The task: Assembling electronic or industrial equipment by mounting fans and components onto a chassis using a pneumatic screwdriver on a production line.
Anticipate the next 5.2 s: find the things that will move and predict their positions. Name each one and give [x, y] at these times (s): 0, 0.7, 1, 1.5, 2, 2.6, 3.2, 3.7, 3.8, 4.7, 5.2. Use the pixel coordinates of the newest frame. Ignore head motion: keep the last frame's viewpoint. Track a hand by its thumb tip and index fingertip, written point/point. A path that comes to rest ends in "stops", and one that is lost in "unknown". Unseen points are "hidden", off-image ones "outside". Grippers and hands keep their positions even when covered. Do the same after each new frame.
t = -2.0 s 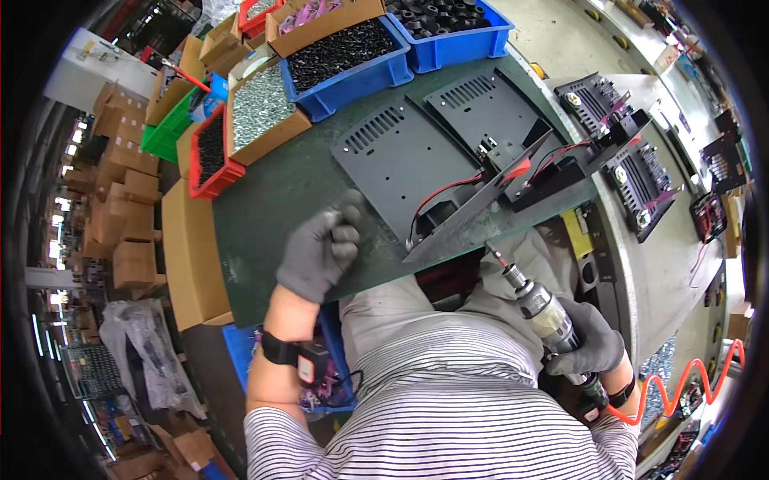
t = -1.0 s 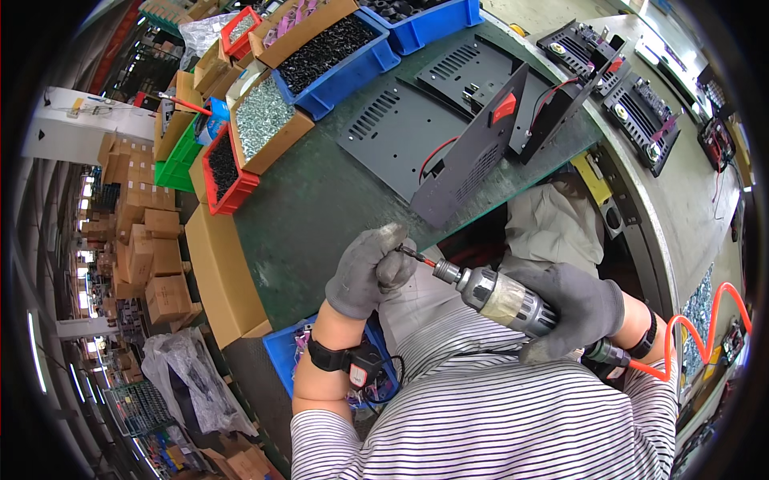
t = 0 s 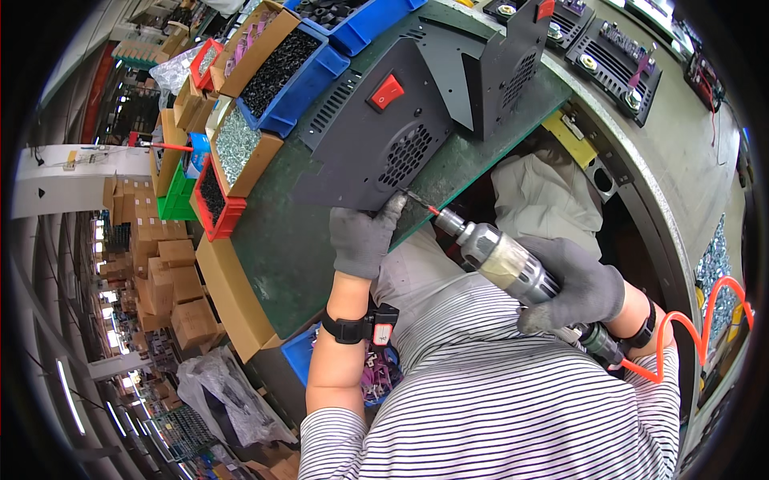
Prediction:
pneumatic screwdriver: [517, 272] [488, 265] [511, 271] [495, 275] [486, 280] [499, 289] [505, 267] [504, 267] [503, 267] [493, 277] [495, 287]
black L-shaped chassis with fan and red switch: [370, 134] [372, 129] [382, 132] [380, 136] [380, 136] [380, 136] [380, 134] [384, 134] stops
small black screw: [405, 192] [367, 176] [374, 178] [374, 178] [374, 178] [374, 178] [374, 178] [374, 178] [374, 178] hidden hidden
small black screw: hidden hidden hidden hidden [370, 226] [383, 234] [410, 193] [406, 192] [405, 193] hidden hidden
left hand: [400, 198]/[383, 185] [404, 193]/[387, 184] [346, 207]/[347, 184] [336, 214]/[347, 201] [353, 219]/[376, 225] [359, 225]/[377, 231] [366, 186]/[372, 181] [368, 187]/[371, 180] [368, 187]/[370, 179] [353, 219]/[375, 217] [362, 225]/[389, 225]
right hand: [523, 329]/[502, 264] [474, 314]/[466, 264] [508, 333]/[492, 266] [489, 333]/[469, 271] [477, 335]/[458, 277] [494, 342]/[477, 286] [490, 308]/[485, 263] [489, 309]/[483, 263] [489, 307]/[482, 263] [484, 325]/[467, 270] [487, 336]/[467, 283]

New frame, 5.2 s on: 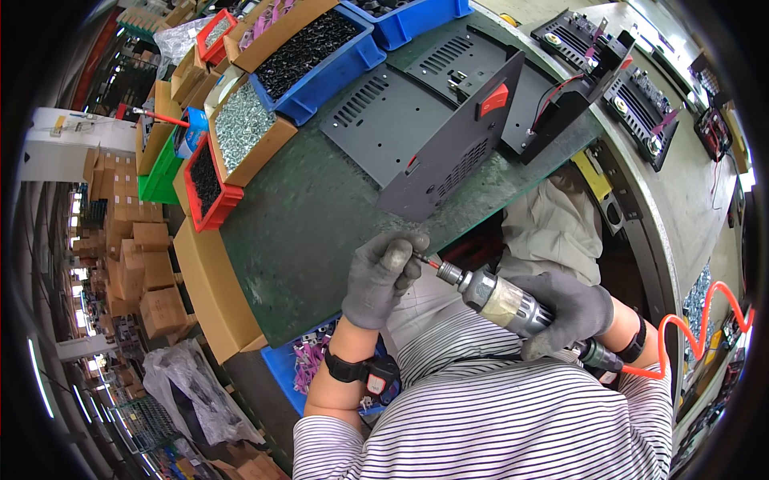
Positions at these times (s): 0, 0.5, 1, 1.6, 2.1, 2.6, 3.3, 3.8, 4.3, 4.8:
pneumatic screwdriver: [517, 310] [572, 250] [567, 243] [571, 242] [648, 278] [647, 251] [649, 214] stops
black L-shaped chassis with fan and red switch: [430, 142] [417, 151] [418, 154] [420, 137] [420, 137] [420, 137] [392, 187] [382, 219] [444, 250] hidden
black L-shaped chassis with fan and red switch: [531, 96] [531, 96] [531, 96] [531, 96] [531, 96] [531, 96] [540, 26] [410, 138] [449, 176] hidden
small black screw: [416, 254] [489, 166] [479, 170] hidden hidden hidden hidden hidden hidden hidden
left hand: [397, 238]/[419, 239] [433, 226]/[411, 196] [437, 216]/[425, 184] [369, 157]/[373, 133] [337, 82]/[298, 51] [335, 175]/[333, 138] [384, 274]/[384, 238] [396, 252]/[360, 208] [322, 255]/[341, 196] [399, 70]/[393, 51]
right hand: [522, 359]/[499, 307] [558, 289]/[549, 254] [560, 290]/[547, 254] [569, 284]/[543, 240] [638, 289]/[630, 277] [623, 229]/[626, 249] [597, 37]/[557, 0] [414, 118]/[374, 136] [540, 131]/[518, 78] unknown

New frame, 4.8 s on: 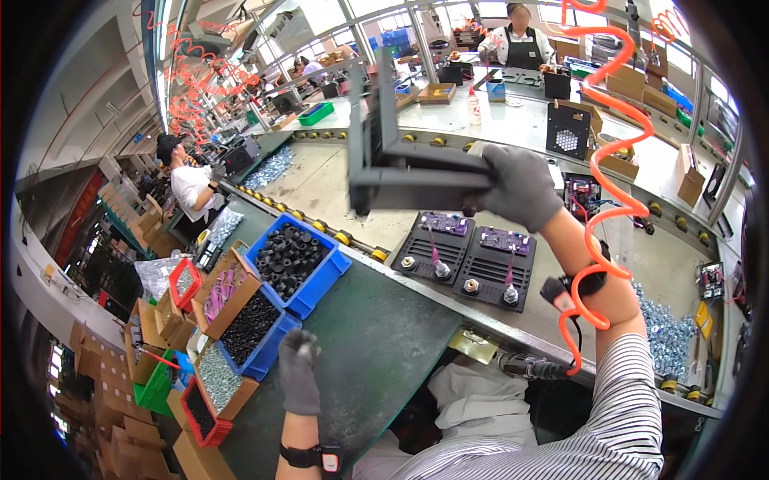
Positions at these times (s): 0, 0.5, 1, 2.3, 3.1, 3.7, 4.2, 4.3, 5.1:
black L-shaped chassis with fan and red switch: [402, 190] [487, 182] [484, 183] [484, 183] hidden hidden hidden hidden hidden
black L-shaped chassis with fan and red switch: [415, 156] [492, 164] [490, 167] [490, 167] hidden hidden hidden hidden hidden
gray conveyor pallet with parts: [505, 240] [505, 240] [514, 243] [277, 170] stops
circuit module with heatsink and wires: hidden hidden [712, 283] [712, 283] [712, 283] [712, 283] [712, 283] [711, 278] [731, 304]
left hand: [305, 348]/[299, 331] [353, 379]/[343, 365] [355, 378]/[350, 366] [356, 380]/[354, 369] [344, 382]/[344, 372] [346, 374]/[338, 360] [400, 357]/[386, 339] [397, 357]/[381, 340] [394, 352]/[377, 340]
right hand: [472, 197]/[491, 174] [503, 188]/[513, 169] [635, 302]/[650, 299] [497, 218]/[496, 216] [521, 280]/[521, 279] [684, 321]/[678, 328] [704, 298]/[706, 317] [697, 287]/[702, 306] unknown

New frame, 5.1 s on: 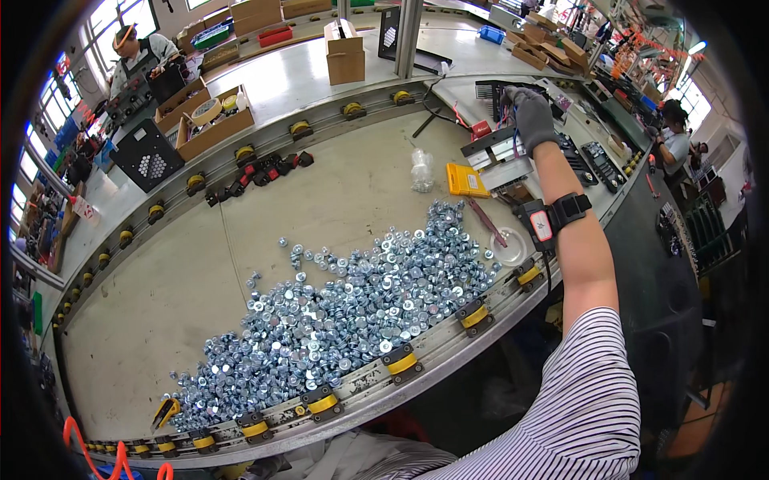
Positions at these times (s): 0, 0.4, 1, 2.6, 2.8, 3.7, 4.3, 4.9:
gray conveyor pallet with parts: [553, 144] [553, 144] [555, 151] [216, 341] [187, 386] [135, 397] [137, 402] [141, 396]
right hand: [509, 91]/[504, 94] [553, 127]/[560, 133] [548, 203]/[560, 189] [240, 394]/[227, 375] [271, 420]/[256, 411] [192, 419]/[177, 409] [198, 427]/[186, 421] [232, 408]/[219, 406]

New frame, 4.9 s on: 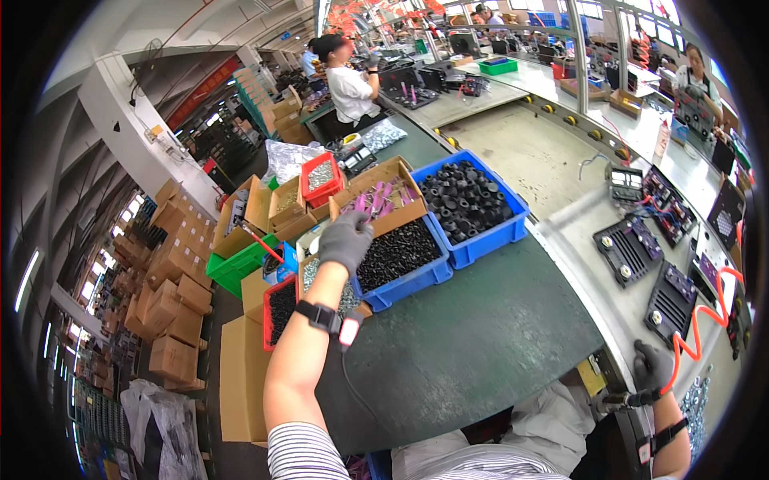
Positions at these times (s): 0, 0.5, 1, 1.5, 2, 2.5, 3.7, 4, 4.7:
purple-sleeved metal strip: hidden hidden hidden hidden [359, 191] [480, 219] [635, 277] [637, 279] [626, 276]
purple-sleeved metal strip: hidden hidden hidden hidden hidden [474, 220] [627, 280] hidden hidden
silver flange bolt: hidden hidden hidden hidden hidden hidden [666, 290] [656, 287] [632, 282]
left hand: [372, 227]/[368, 219] [370, 212]/[354, 215] [362, 206]/[351, 211] [364, 204]/[351, 206] [358, 199]/[349, 190] [458, 212]/[464, 200] [631, 260]/[643, 250] [642, 256]/[647, 249] [638, 243]/[641, 237]
right hand: [644, 360]/[642, 347] [652, 371]/[651, 357] [653, 378]/[653, 362] [651, 374]/[652, 359] [649, 373]/[651, 360] [662, 366]/[660, 356] [669, 294]/[667, 278] [656, 287]/[650, 272] [636, 277]/[632, 273]

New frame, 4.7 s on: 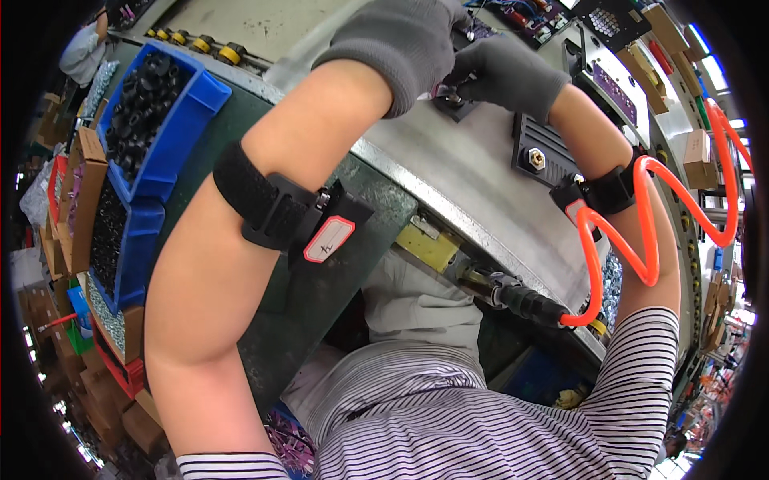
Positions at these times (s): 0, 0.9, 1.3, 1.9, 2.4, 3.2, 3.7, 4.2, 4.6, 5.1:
purple-sleeved metal strip: [437, 91] hidden hidden hidden hidden hidden [479, 61] stops
purple-sleeved metal strip: hidden hidden hidden hidden hidden hidden [501, 127] [577, 165] [578, 177] [576, 155]
silver flange bolt: hidden hidden hidden hidden hidden hidden hidden [618, 196] [577, 181] [568, 179]
left hand: [444, 33]/[450, 24] [443, 41]/[446, 40] [448, 52]/[455, 35] [451, 41]/[450, 39] [450, 48]/[448, 37] [429, 15]/[422, 11] [493, 134]/[500, 97] [577, 150]/[585, 138] [587, 167]/[590, 159] [547, 138]/[551, 115]
right hand: [461, 86]/[451, 82] [464, 86]/[460, 73] [458, 92]/[456, 80] [465, 82]/[476, 77] [463, 78]/[469, 75] [461, 88]/[476, 88] [583, 143]/[571, 120] [618, 200]/[615, 185] [586, 190]/[578, 168] [579, 186]/[575, 178]

